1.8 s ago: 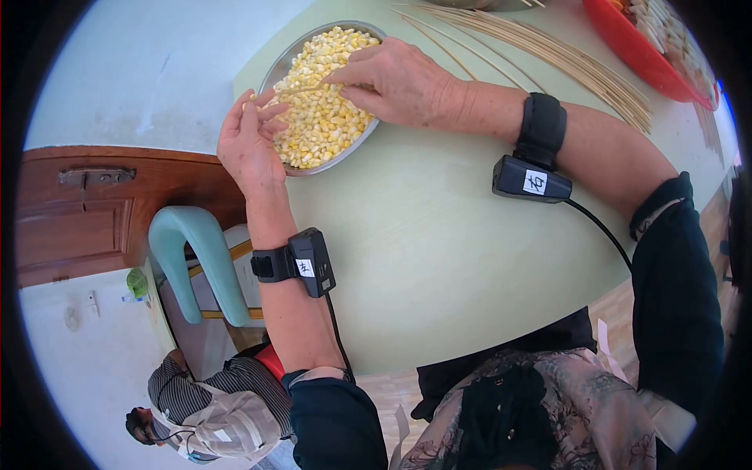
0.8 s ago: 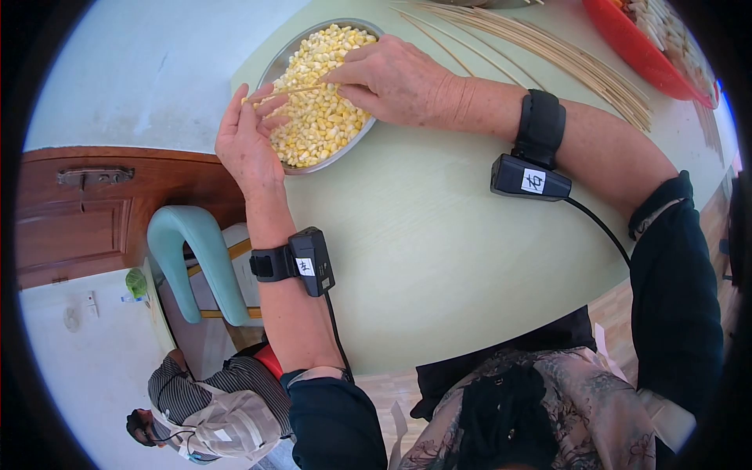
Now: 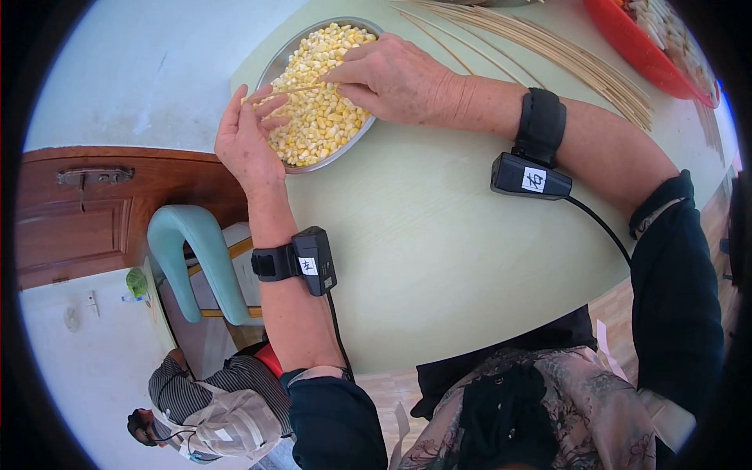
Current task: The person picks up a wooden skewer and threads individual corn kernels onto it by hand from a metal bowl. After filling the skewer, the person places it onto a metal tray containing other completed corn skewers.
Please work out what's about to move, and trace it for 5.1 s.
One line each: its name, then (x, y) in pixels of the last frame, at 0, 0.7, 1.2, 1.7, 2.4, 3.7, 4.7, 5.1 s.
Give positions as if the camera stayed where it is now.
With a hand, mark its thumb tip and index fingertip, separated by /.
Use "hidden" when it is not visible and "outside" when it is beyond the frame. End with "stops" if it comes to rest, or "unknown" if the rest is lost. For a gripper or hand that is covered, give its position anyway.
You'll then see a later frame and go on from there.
wooden skewer with corn kernels: (298, 88) (298, 88) (299, 88) (298, 88) (300, 86) (302, 78) (298, 69) (300, 79)
yellow corn kernel: (244, 101) (245, 99) (246, 100) (249, 97) (258, 93) hidden hidden hidden
left hand: (244, 101)/(246, 87) (246, 100)/(247, 85) (249, 100)/(247, 86) (250, 100)/(251, 82) (258, 99)/(263, 82) (295, 90)/(291, 67) (269, 92)/(266, 75) (243, 98)/(242, 88)

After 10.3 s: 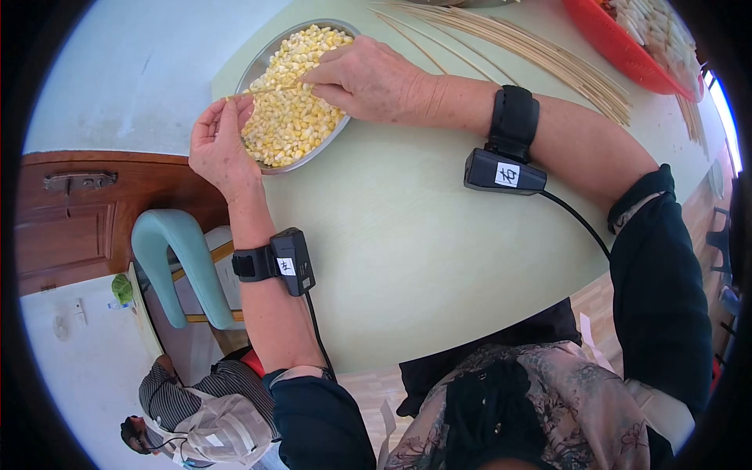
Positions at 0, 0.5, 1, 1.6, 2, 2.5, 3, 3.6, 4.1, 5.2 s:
left hand: (230, 101)/(227, 99) (264, 95)/(263, 87) (284, 98)/(284, 86) (288, 106)/(280, 95) (275, 106)/(270, 102) (233, 105)/(231, 101) (220, 109)/(220, 102) stops

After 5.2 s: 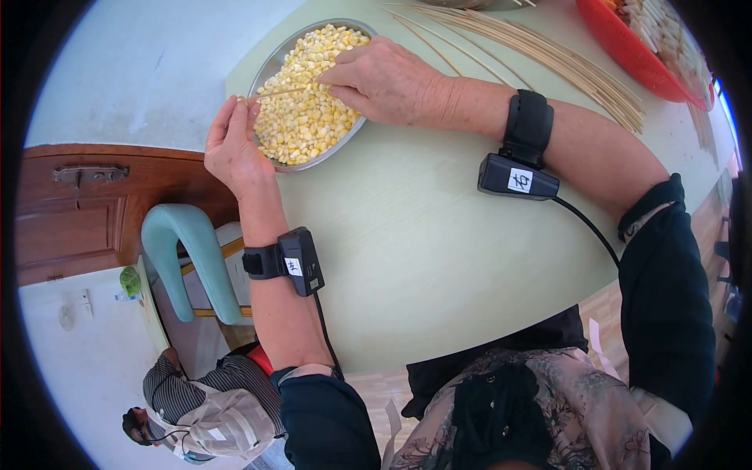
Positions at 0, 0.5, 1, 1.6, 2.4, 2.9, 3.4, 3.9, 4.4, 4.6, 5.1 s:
yellow corn kernel: (241, 99) (237, 101) (235, 102) (235, 102) (236, 100) (236, 100) (237, 98) (238, 96) (259, 88) hidden hidden
left hand: (240, 103)/(234, 99) (241, 104)/(212, 102) (241, 106)/(205, 107) (238, 106)/(207, 104) (240, 102)/(227, 99) (238, 102)/(233, 102) unknown

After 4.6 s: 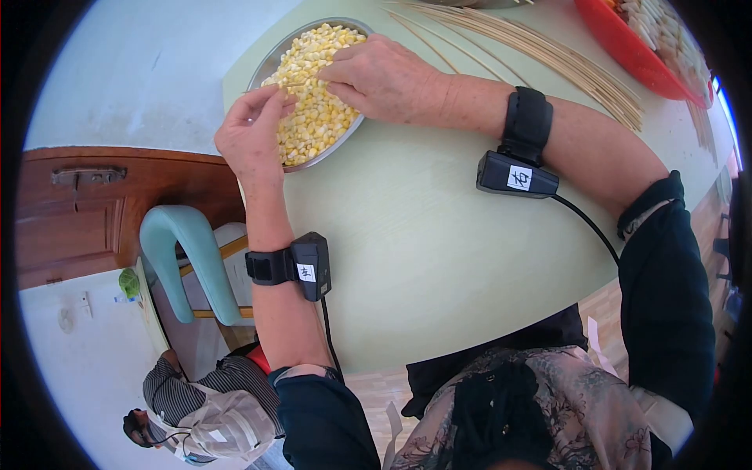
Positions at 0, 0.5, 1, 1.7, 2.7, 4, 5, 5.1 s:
left hand: (277, 93)/(272, 88) (301, 90)/(296, 81) (246, 98)/(239, 94) (234, 105)/(229, 101) (241, 108)/(228, 102) (239, 107)/(227, 105) (239, 106)/(233, 104) (240, 106)/(233, 104)

